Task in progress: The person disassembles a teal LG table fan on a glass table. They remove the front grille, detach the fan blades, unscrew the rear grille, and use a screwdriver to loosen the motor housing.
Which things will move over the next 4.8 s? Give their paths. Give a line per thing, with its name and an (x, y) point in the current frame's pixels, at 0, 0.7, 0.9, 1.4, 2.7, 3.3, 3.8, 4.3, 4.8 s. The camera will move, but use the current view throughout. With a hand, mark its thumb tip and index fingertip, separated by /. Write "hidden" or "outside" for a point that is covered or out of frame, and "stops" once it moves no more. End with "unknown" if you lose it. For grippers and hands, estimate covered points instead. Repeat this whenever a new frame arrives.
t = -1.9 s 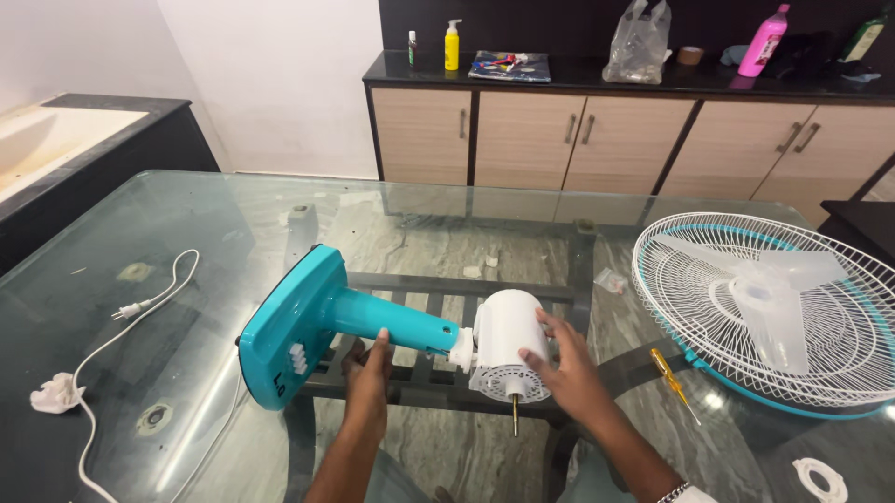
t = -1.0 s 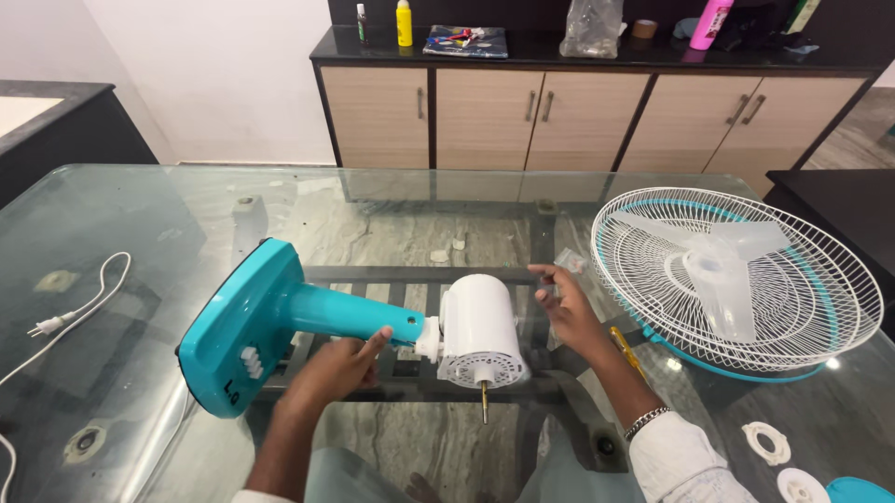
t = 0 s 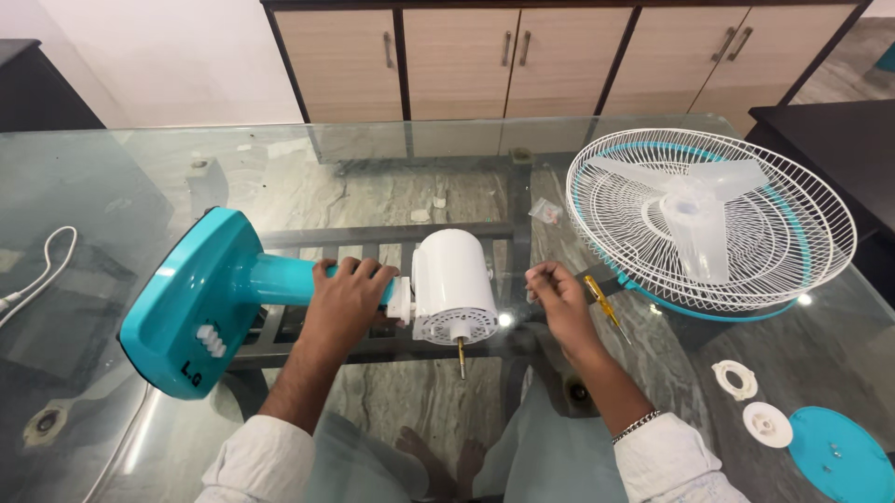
yellow screwdriver: (606, 306) (606, 306) (606, 306) (606, 306) (593, 277) (579, 284) (507, 314) hidden hidden
left hand: (388, 315)/(391, 273) (384, 318)/(392, 273) (385, 318)/(393, 273) (387, 313)/(394, 274) (391, 312)/(394, 274) (391, 315)/(392, 276) (408, 349)/(386, 321) (435, 350)/(403, 314) (431, 337)/(410, 295)
right hand: (532, 276)/(530, 277) (518, 286)/(519, 287) (520, 286)/(519, 287) (520, 287)/(519, 290) (576, 278)/(579, 269) (572, 289)/(579, 269) (488, 351)/(493, 277) (482, 317)/(487, 275) (477, 312)/(476, 278)

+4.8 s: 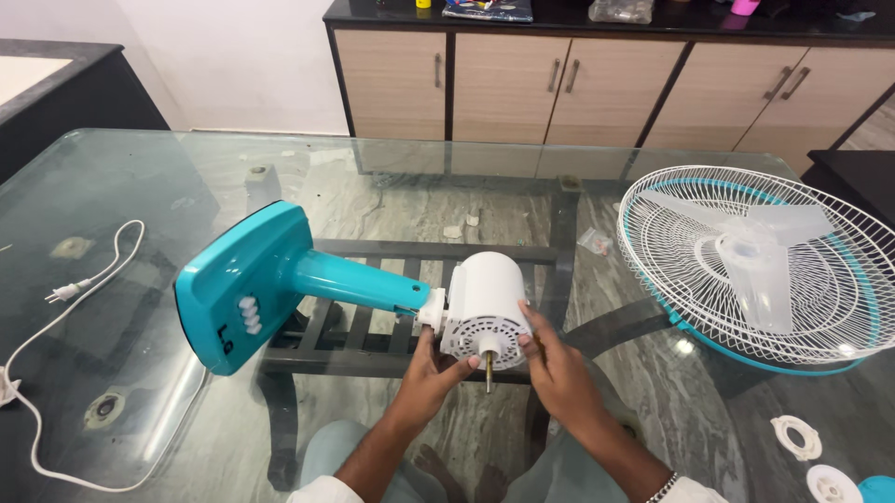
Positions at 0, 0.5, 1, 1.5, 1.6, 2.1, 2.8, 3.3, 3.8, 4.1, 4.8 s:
teal table fan body with white motor: (352, 281) (362, 274) (361, 272) (351, 274) (349, 272) (348, 265) stops
yellow screwdriver: hidden hidden hidden (586, 305) (586, 305) (554, 269) (541, 273) (523, 273) (540, 271) (538, 266) (535, 275)
left hand: (476, 359)/(454, 315) (471, 333)/(442, 311) (476, 325)/(454, 278) (465, 323)/(442, 276) (465, 320)/(440, 275) (460, 304)/(431, 264) (461, 303)/(438, 264) stops
right hand: (523, 337)/(523, 302) (548, 300)/(542, 282) (549, 293)/(549, 279) (596, 286)/(579, 283) (607, 280)/(590, 282) (547, 276)/(562, 264) (544, 290)/(552, 265) (533, 292)/(541, 267) (551, 284)/(562, 265) (547, 285)/(556, 262) (543, 292)/(551, 270)

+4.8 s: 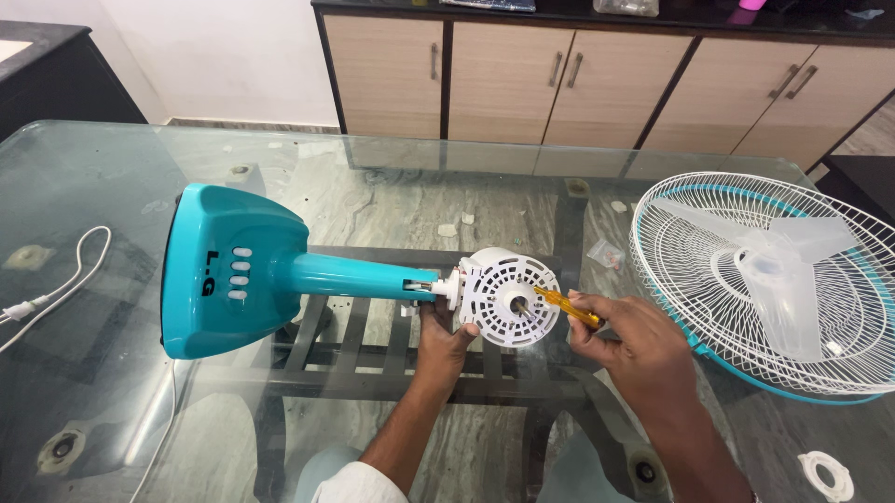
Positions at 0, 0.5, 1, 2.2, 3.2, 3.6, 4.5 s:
teal table fan body with white motor: (350, 277) (349, 279) (350, 278) (348, 293) stops
yellow screwdriver: (562, 303) (552, 300) (554, 298) (545, 331) (535, 351) (543, 347) (548, 351)
right hand: (570, 321)/(581, 297) (556, 319)/(564, 289) (552, 308)/(582, 285) (542, 351)/(565, 346) (539, 390)/(544, 378) (537, 385)/(547, 354) (552, 387)/(564, 382)

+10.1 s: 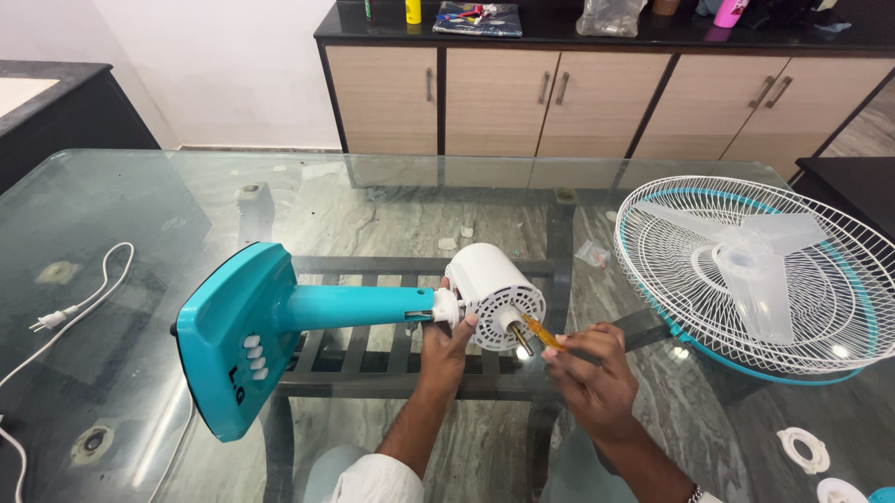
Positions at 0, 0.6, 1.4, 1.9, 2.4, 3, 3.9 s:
yellow screwdriver: (540, 331) (537, 336) (529, 336) (537, 331) (540, 330) (547, 329) (593, 330)
right hand: (544, 362)/(554, 355) (541, 360)/(562, 356) (538, 367)/(544, 351) (541, 360)/(547, 345) (552, 353)/(563, 348) (554, 353)/(560, 345) (570, 320)/(571, 318)

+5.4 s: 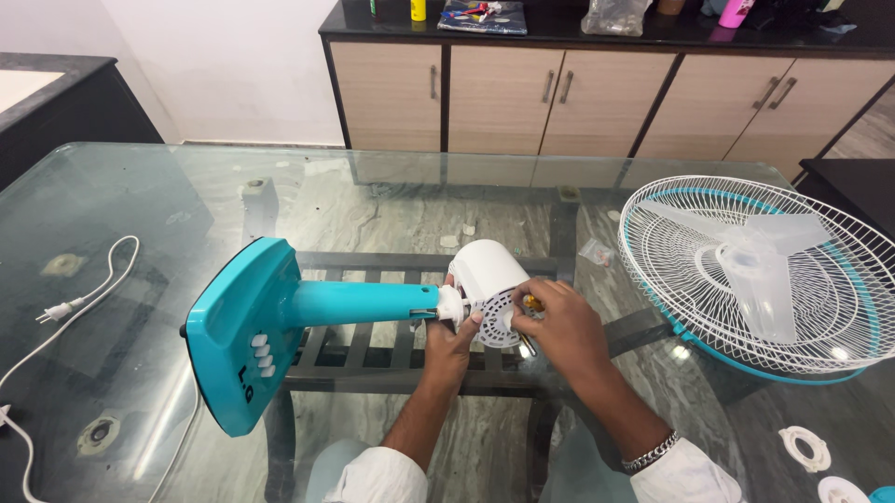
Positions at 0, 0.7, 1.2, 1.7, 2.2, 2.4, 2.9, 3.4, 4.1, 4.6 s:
yellow screwdriver: (531, 302) (601, 274) (598, 274) (632, 283) (601, 354) (576, 345) (564, 354) (558, 354) (557, 348) (542, 337)
right hand: (512, 319)/(519, 299) (582, 283)/(587, 272) (584, 275)/(589, 271) (626, 264)/(618, 260) (602, 330)/(593, 339) (563, 351)/(572, 338) (549, 352)/(563, 347) (539, 353)/(549, 344) (558, 333)/(538, 338) (541, 340)/(525, 338)

